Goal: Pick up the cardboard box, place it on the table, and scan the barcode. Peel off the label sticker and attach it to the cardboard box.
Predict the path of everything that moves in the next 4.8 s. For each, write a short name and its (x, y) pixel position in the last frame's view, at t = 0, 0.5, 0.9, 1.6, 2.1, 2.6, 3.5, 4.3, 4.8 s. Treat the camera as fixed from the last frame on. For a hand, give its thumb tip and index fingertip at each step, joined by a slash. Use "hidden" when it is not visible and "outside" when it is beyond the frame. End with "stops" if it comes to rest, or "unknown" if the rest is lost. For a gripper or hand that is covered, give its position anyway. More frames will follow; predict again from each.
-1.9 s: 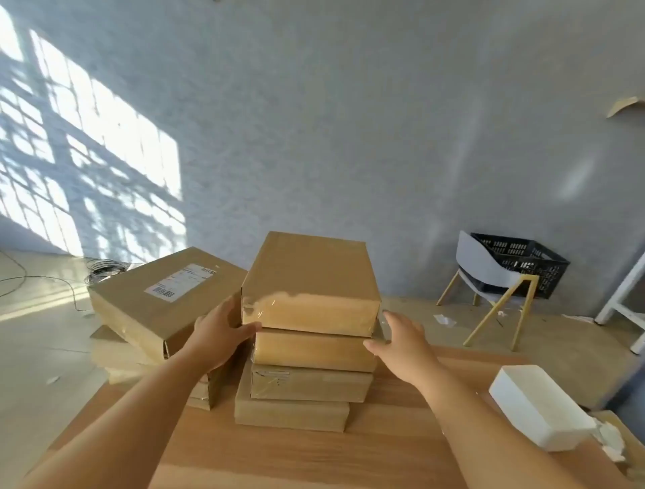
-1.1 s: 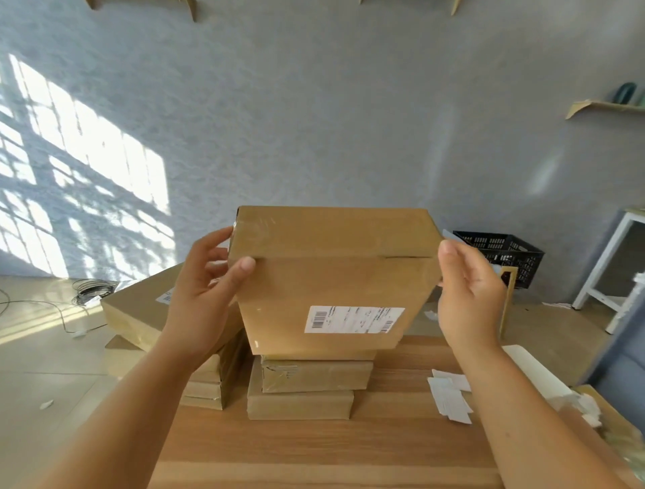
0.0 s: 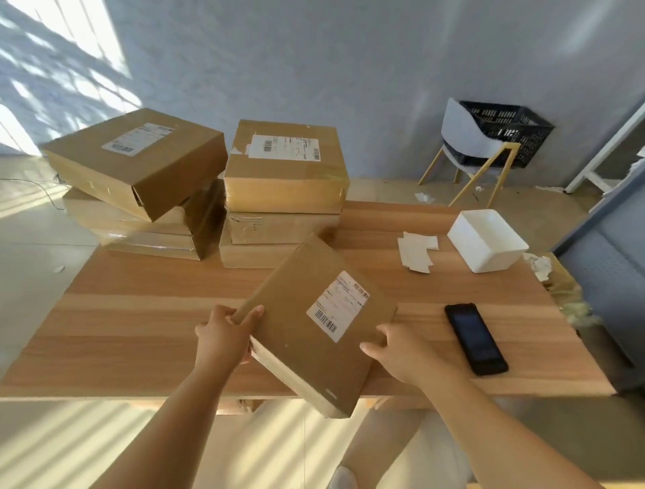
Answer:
cardboard box with shipping label: (316, 325) (346, 328) stops
black handheld barcode scanner: (476, 339) (476, 339) (479, 327) (457, 312) (439, 309) (428, 323) (481, 351) stops
white label sticker: (416, 255) (416, 255) (416, 255) (416, 255) (416, 255) (416, 255) (416, 255) (416, 255) (429, 257)
left hand: (262, 307)/(239, 313) (307, 353)/(286, 332) (363, 321)/(351, 301) (347, 339)/(340, 316) (331, 327)/(318, 302) (329, 324)/(320, 297) (380, 303)/(376, 284) (382, 284)/(373, 285) (384, 283)/(374, 283)
right hand: (361, 342)/(372, 328) (391, 333)/(392, 310) (458, 333)/(485, 320) (432, 325)/(456, 307) (443, 344)/(440, 306) (440, 354)/(433, 315) (465, 360)/(490, 347) (422, 264)/(431, 278) (433, 268)/(432, 271)

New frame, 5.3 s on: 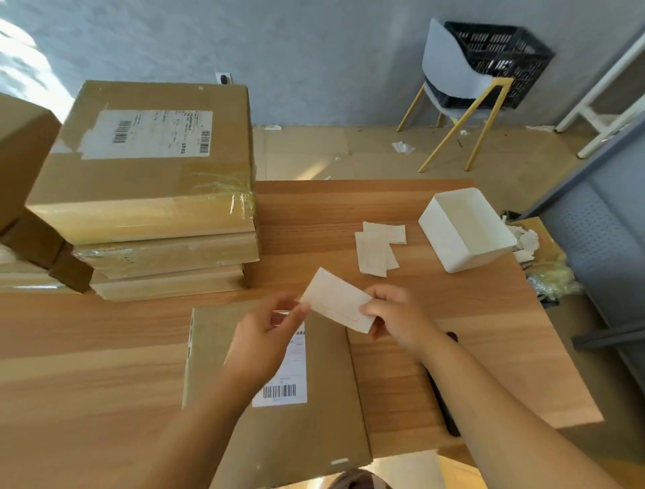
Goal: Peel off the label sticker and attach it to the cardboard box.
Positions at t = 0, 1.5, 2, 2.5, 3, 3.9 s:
white label sticker: (338, 299) (296, 338) (295, 345) (286, 361) (295, 398) (291, 389)
left hand: (305, 302)/(305, 296) (263, 366)/(267, 374) (256, 384)/(267, 389) (268, 382)/(276, 390) (277, 381)/(286, 388) (278, 371)/(286, 380)
right hand: (361, 308)/(355, 314) (298, 361)/(301, 344) (299, 365)/(301, 345) (293, 380)/(291, 372) (293, 389)/(282, 378) (286, 380)/(281, 369)

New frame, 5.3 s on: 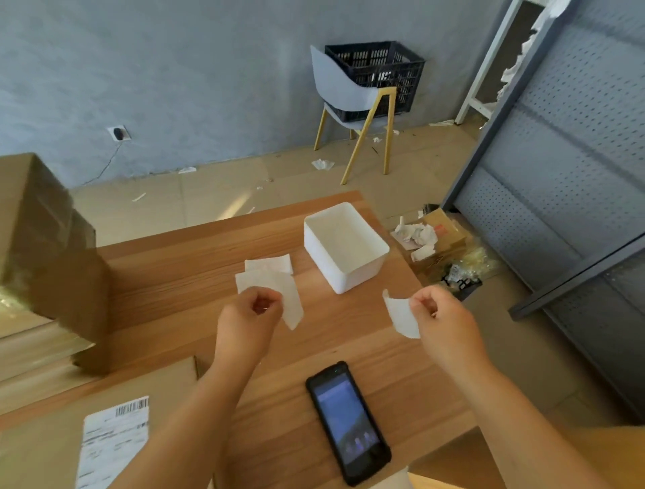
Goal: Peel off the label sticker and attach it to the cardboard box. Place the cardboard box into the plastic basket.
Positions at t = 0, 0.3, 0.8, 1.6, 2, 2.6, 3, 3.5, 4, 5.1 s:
cardboard box with shipping label: (106, 444) (106, 444) (106, 444) (106, 444) (106, 444) (106, 444) (106, 444) (106, 444) (106, 444) outside
white label sticker: (402, 316) (422, 297) (408, 291) (244, 428) outside outside outside outside outside outside
white sticker backing paper: (279, 296) (356, 233) hidden hidden hidden hidden hidden hidden hidden hidden
left hand: (277, 301)/(281, 296) (338, 241)/(340, 238) (355, 267)/(354, 256) (208, 398)/(211, 390) outside outside outside outside outside unknown
right hand: (413, 297)/(410, 305) (434, 280)/(434, 291) (426, 289)/(425, 290) (246, 401)/(258, 358) (159, 480)/(161, 478) outside outside outside outside/(175, 482) outside

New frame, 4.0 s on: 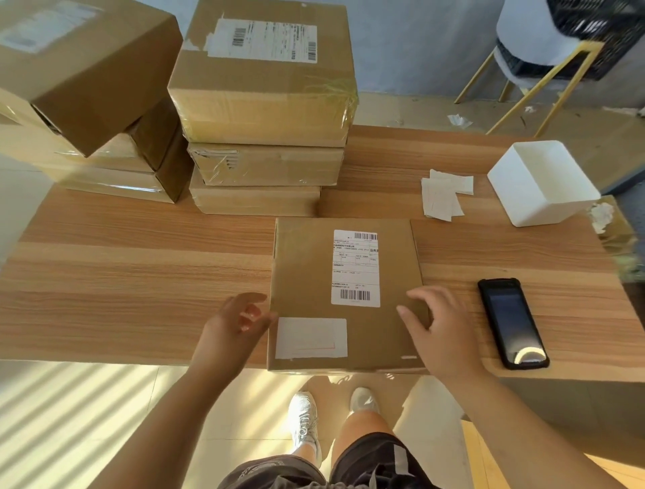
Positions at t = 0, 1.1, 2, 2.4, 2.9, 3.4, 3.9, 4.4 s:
cardboard box with shipping label: (348, 292) (123, 377) outside outside outside outside outside outside
white label sticker: (311, 338) outside outside outside outside outside outside hidden
left hand: (273, 312)/(268, 296) outside/(20, 475) outside outside outside outside outside outside
right hand: (401, 307)/(406, 293) (192, 315)/(189, 293) outside outside outside outside outside outside

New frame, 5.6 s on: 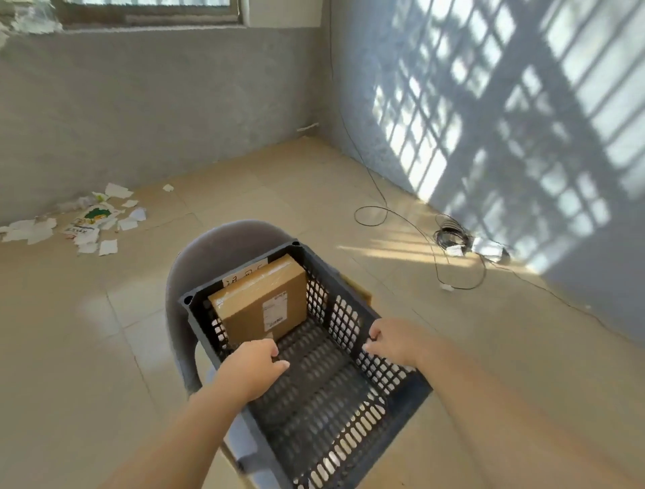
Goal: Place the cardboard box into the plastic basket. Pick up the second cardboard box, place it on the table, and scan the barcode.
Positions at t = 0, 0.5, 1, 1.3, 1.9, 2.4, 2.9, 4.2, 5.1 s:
left hand: (289, 357)/(280, 351) outside unknown
right hand: (364, 343)/(372, 337) outside unknown

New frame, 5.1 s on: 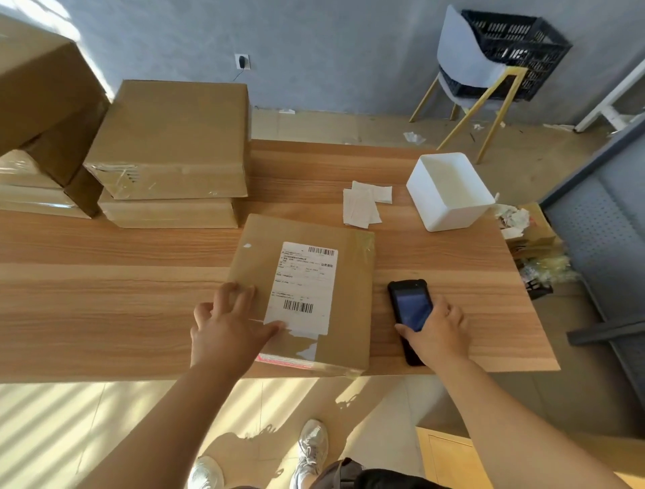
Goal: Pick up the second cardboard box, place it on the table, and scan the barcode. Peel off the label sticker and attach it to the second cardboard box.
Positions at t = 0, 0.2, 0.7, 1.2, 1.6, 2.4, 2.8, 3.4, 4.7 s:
black handheld barcode scanner: (415, 321) (414, 320) (426, 287) (395, 329) (396, 343) (442, 333) (436, 319) (440, 327) (440, 327)
white label sticker: (356, 208) (356, 208) (356, 208) (356, 208) (356, 208) (356, 208) (356, 208) (356, 208) (342, 227)
left hand: (285, 323)/(254, 286) (293, 320)/(258, 287) (297, 320)/(259, 287) (270, 321)/(257, 300) (267, 322)/(255, 295) (304, 287)/(296, 261) (318, 255)/(310, 233) (311, 249)/(303, 243) (300, 218)/(291, 205)
right hand: (396, 324)/(442, 298) (388, 328)/(441, 296) (399, 298)/(438, 271) (406, 373)/(404, 318) (400, 387)/(401, 327) (419, 338)/(454, 327) (418, 323)/(455, 303) (371, 216)/(380, 219) (361, 234)/(353, 235)

